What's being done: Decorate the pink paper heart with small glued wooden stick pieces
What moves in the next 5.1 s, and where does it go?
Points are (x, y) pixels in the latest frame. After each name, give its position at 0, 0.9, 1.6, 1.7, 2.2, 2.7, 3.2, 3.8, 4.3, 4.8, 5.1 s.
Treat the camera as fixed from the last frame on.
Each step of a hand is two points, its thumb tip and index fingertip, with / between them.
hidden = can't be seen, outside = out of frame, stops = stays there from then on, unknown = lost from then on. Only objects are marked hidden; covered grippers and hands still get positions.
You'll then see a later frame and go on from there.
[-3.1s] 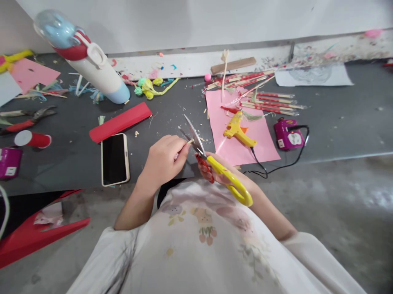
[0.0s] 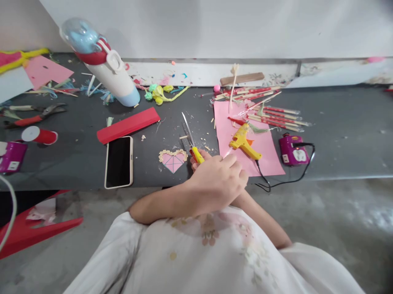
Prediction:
scissors with yellow and red handles: (195, 151) (208, 169) (195, 153) (195, 152) (195, 150) (194, 150) (192, 155) (196, 156) (200, 151) stops
left hand: (230, 172)/(236, 178) (205, 153)/(205, 157) (186, 133)/(185, 147) (187, 133)/(184, 147) (186, 132)/(184, 146) (185, 132)/(184, 146) (185, 134)/(183, 148) (186, 134)/(187, 150) (188, 130)/(187, 145) (193, 131)/(191, 145) (194, 129)/(191, 144)
right hand: (213, 155)/(208, 162) (198, 159)/(197, 157) (193, 165)/(191, 154) (193, 165)/(191, 155) (193, 163)/(191, 154) (192, 164)/(189, 153) (187, 171)/(190, 152) (194, 168)/(195, 150) (195, 163)/(196, 148) (196, 170)/(196, 149) (198, 167)/(197, 148)

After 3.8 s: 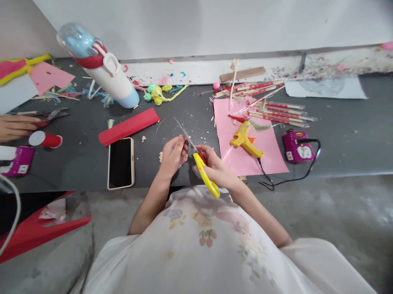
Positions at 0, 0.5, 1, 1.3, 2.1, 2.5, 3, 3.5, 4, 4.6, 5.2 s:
scissors with yellow and red handles: (196, 156) (199, 151) (198, 149) (198, 148) stops
left hand: (184, 135)/(186, 150) (186, 130)/(186, 146) (191, 131)/(190, 145) stops

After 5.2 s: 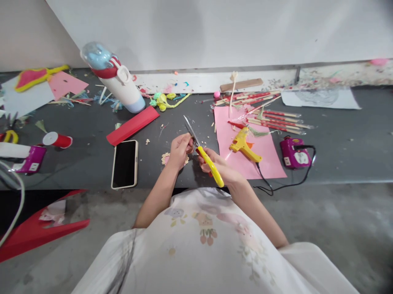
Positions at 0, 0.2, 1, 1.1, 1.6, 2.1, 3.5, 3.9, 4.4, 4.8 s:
scissors with yellow and red handles: (200, 149) (205, 151) (214, 151) (216, 152) (210, 163) (208, 162) (251, 150) (250, 154) (260, 168) (262, 178)
short wooden stick: hidden (193, 141) (190, 141) (190, 141) hidden hidden (186, 143) (181, 144) (171, 153) (177, 155)
left hand: (193, 133)/(191, 147) (195, 135)/(191, 149) (187, 140)/(188, 153) (187, 140)/(188, 153) (191, 143)/(193, 152) (191, 146)/(192, 152) (187, 143)/(187, 144) (183, 146)/(180, 149) (172, 154)/(172, 164) (176, 160)/(176, 167)
right hand: (201, 168)/(198, 153) (203, 166)/(204, 157) (208, 163)/(212, 147) (210, 164)/(215, 147) (204, 183)/(210, 154) (205, 179)/(207, 154) (244, 154)/(249, 146) (243, 157)/(247, 148) (250, 173)/(252, 167) (255, 183)/(257, 180)

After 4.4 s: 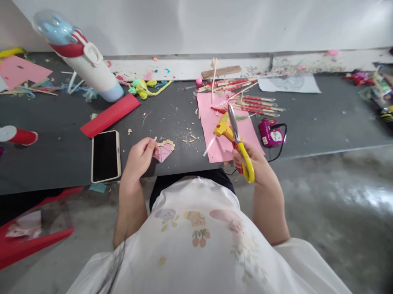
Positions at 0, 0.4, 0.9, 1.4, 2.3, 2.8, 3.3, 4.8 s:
scissors with yellow and red handles: (240, 145) (241, 152) (243, 151) (250, 138) (241, 115) (243, 117) (247, 115) (247, 115)
short wooden stick: (155, 140) (160, 141) (167, 148) (191, 145) (191, 153) (185, 168) (187, 180) (209, 147)
left hand: (155, 140)/(157, 151) (160, 145)/(161, 154) (168, 152)/(169, 153) (190, 148)/(189, 150) (192, 157)/(191, 158) (186, 174)/(184, 173) (188, 186)/(186, 182) (188, 158)/(190, 156)
right hand: (231, 150)/(234, 146) (236, 159)/(238, 158) (237, 158)/(240, 151) (252, 147)/(258, 133) (244, 121)/(252, 110) (250, 122)/(255, 114) (258, 167)/(235, 161) (211, 144)/(209, 143)

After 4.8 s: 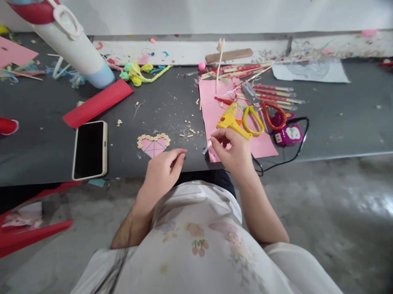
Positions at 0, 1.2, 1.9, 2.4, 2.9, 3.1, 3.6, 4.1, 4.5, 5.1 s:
yellow hot glue gun: (230, 119) (230, 119) (230, 119) (230, 119) (228, 119) (228, 119) (240, 125) (242, 146) (243, 147) (247, 148)
tiny cut wooden stick piece: hidden hidden hidden hidden (185, 107) (182, 102) (161, 97) (173, 149) hidden hidden
left hand: (183, 156)/(186, 153) (190, 114)/(190, 119) (186, 115)/(187, 116) (191, 121)/(191, 121) (182, 110)/(183, 108) (180, 107)/(181, 103) (161, 95)/(159, 90) (172, 148)/(171, 145) (183, 161)/(186, 160) (171, 198)/(175, 203)
right hand: (211, 139)/(210, 139) (220, 136)/(216, 135) (239, 133)/(237, 131) (234, 134)/(238, 124) (229, 131)/(235, 124) (231, 131)/(235, 125) (238, 139)/(242, 127) (233, 158)/(229, 153) (230, 158)/(227, 151) (235, 161)/(231, 153)

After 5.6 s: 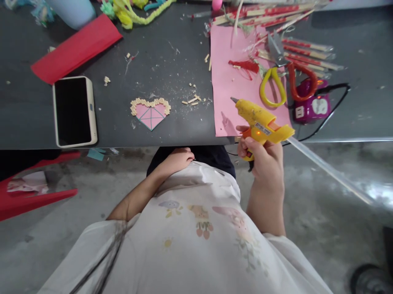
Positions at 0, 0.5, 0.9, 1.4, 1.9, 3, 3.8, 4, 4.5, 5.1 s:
yellow hot glue gun: (261, 122) (260, 125) (260, 126) (254, 126) (249, 119) (252, 85) (248, 88) (248, 90) (248, 94) (245, 94)
tiny cut wooden stick piece: hidden hidden hidden hidden (204, 94) (201, 73) (197, 71) (199, 74) stops
left hand: (192, 159)/(195, 162) (194, 160)/(194, 163) (195, 160)/(195, 163) (192, 168)/(194, 172) (197, 99)/(201, 96) (198, 81)/(198, 72) (201, 76)/(194, 65) (202, 76)/(196, 73) (202, 79)/(195, 76) (203, 79)/(197, 74)
right hand: (244, 138)/(241, 130) (243, 138)/(240, 132) (243, 139)/(241, 132) (240, 139)/(235, 133) (237, 133)/(230, 134) (239, 108)/(231, 110) (235, 111)/(227, 115) (234, 114)/(226, 118) (233, 115)/(225, 121) (231, 113)/(225, 123)

